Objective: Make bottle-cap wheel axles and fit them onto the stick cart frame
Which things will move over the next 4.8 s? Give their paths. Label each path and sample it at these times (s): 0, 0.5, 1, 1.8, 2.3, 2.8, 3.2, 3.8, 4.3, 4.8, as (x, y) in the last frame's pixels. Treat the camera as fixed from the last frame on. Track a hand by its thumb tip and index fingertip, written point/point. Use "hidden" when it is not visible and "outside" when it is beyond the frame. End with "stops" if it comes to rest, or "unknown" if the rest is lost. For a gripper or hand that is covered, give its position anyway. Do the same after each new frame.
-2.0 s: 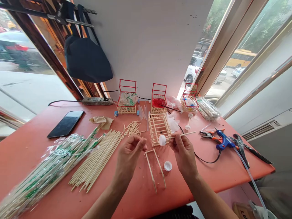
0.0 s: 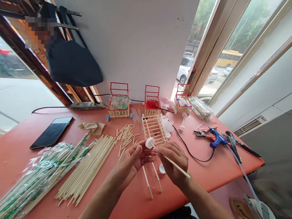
wooden stick axle with white bottle-cap wheel: (155, 147) (161, 144) (159, 145) (160, 144) (159, 146) (160, 146) (159, 146) (157, 146) (151, 151) (149, 152)
left hand: (142, 144)/(152, 140) (137, 142)/(137, 142) (129, 138)/(120, 152) (125, 134)/(115, 153) (134, 142)/(131, 145) (127, 138)/(122, 157) (134, 142)/(137, 140) (135, 139)/(132, 155) (140, 143)/(150, 143) (144, 146)/(149, 147)
right hand: (160, 153)/(152, 150) (165, 150)/(158, 147) (164, 151)/(158, 149) (166, 151)/(160, 150) (165, 152)/(159, 151) (166, 153)/(159, 151) (165, 153)/(159, 151) (163, 153)/(156, 151) (156, 157)/(149, 156) (156, 159)/(148, 158)

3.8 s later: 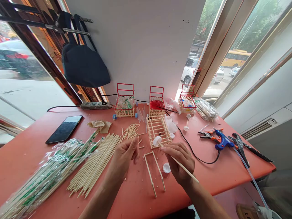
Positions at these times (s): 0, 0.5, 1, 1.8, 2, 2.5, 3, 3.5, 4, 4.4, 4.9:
wooden stick axle with white bottle-cap wheel: (162, 145) (155, 150) (154, 151) (154, 151) (154, 152) (152, 151) (146, 149) (147, 151) (150, 150) stops
left hand: (141, 138)/(137, 153) (145, 142)/(154, 143) (149, 145)/(154, 147) (148, 145)/(154, 146) (149, 146)/(154, 147) (147, 144)/(152, 145) (143, 143)/(148, 140) (144, 145)/(147, 139) (149, 153)/(150, 139) (153, 154)/(152, 143) (152, 154)/(152, 143)
right hand: (167, 153)/(161, 151) (161, 157)/(154, 154) (160, 158)/(153, 157) (160, 159)/(153, 157) (160, 159)/(153, 158) (157, 160)/(154, 156) (157, 161)/(146, 160) (153, 158)/(150, 154) (152, 156)/(152, 159) stops

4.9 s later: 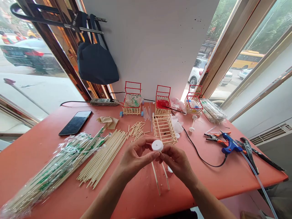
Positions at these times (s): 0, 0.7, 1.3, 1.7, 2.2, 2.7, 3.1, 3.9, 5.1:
wooden stick axle with white bottle-cap wheel: (158, 148) (157, 148) (159, 146) (160, 146) (160, 146) (163, 143) (164, 142) (172, 138) (170, 138)
left hand: (160, 152)/(159, 142) (158, 150)/(157, 140) (155, 149)/(155, 139) (154, 149)/(160, 143) (146, 145)/(150, 139) (130, 129)/(128, 144) (141, 136)/(140, 128) (120, 135)/(110, 155) (168, 145)/(160, 124)
right hand: (160, 154)/(159, 157) (159, 154)/(158, 156) (161, 151)/(160, 154) (161, 152)/(160, 155) (162, 152)/(161, 155) (164, 150)/(163, 152) (165, 149)/(164, 152) (171, 146)/(170, 148) (171, 144)/(169, 146)

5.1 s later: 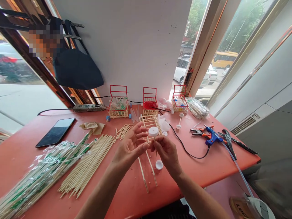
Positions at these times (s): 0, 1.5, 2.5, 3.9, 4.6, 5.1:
wooden stick axle with white bottle-cap wheel: (154, 135) (145, 142) (152, 137) (147, 141) (148, 139) (144, 138)
left hand: (149, 141)/(143, 123) (147, 143)/(145, 135) (145, 140)/(143, 137) (148, 144)/(145, 133) (150, 143)/(150, 143) (146, 141)/(147, 145)
right hand: (154, 141)/(153, 143) (147, 147)/(147, 151) (152, 143)/(151, 146) (147, 146)/(148, 149) (148, 145)/(148, 150) (145, 149)/(144, 154)

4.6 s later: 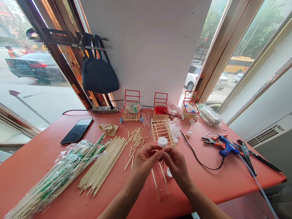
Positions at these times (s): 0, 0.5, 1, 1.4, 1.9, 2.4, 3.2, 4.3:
right hand: (162, 152)/(161, 156) (159, 155)/(157, 160) (160, 155)/(158, 155) (172, 144)/(168, 134) (165, 147)/(159, 134) (164, 145)/(158, 136) (166, 147)/(164, 141) (174, 140)/(177, 142)

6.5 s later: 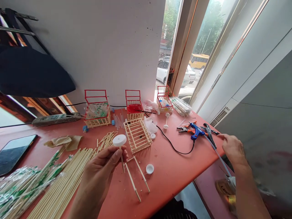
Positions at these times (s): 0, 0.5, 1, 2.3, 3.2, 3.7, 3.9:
wooden stick axle with white bottle-cap wheel: (120, 144) (123, 144) (132, 145) stops
left hand: (123, 151)/(121, 148) (125, 149)/(125, 147) (133, 149)/(136, 150) stops
right hand: (225, 139)/(217, 136) (200, 128)/(195, 128) (138, 142)/(132, 134) (133, 145)/(130, 134) (133, 145)/(130, 140) (132, 148)/(131, 135) (130, 150)/(128, 139)

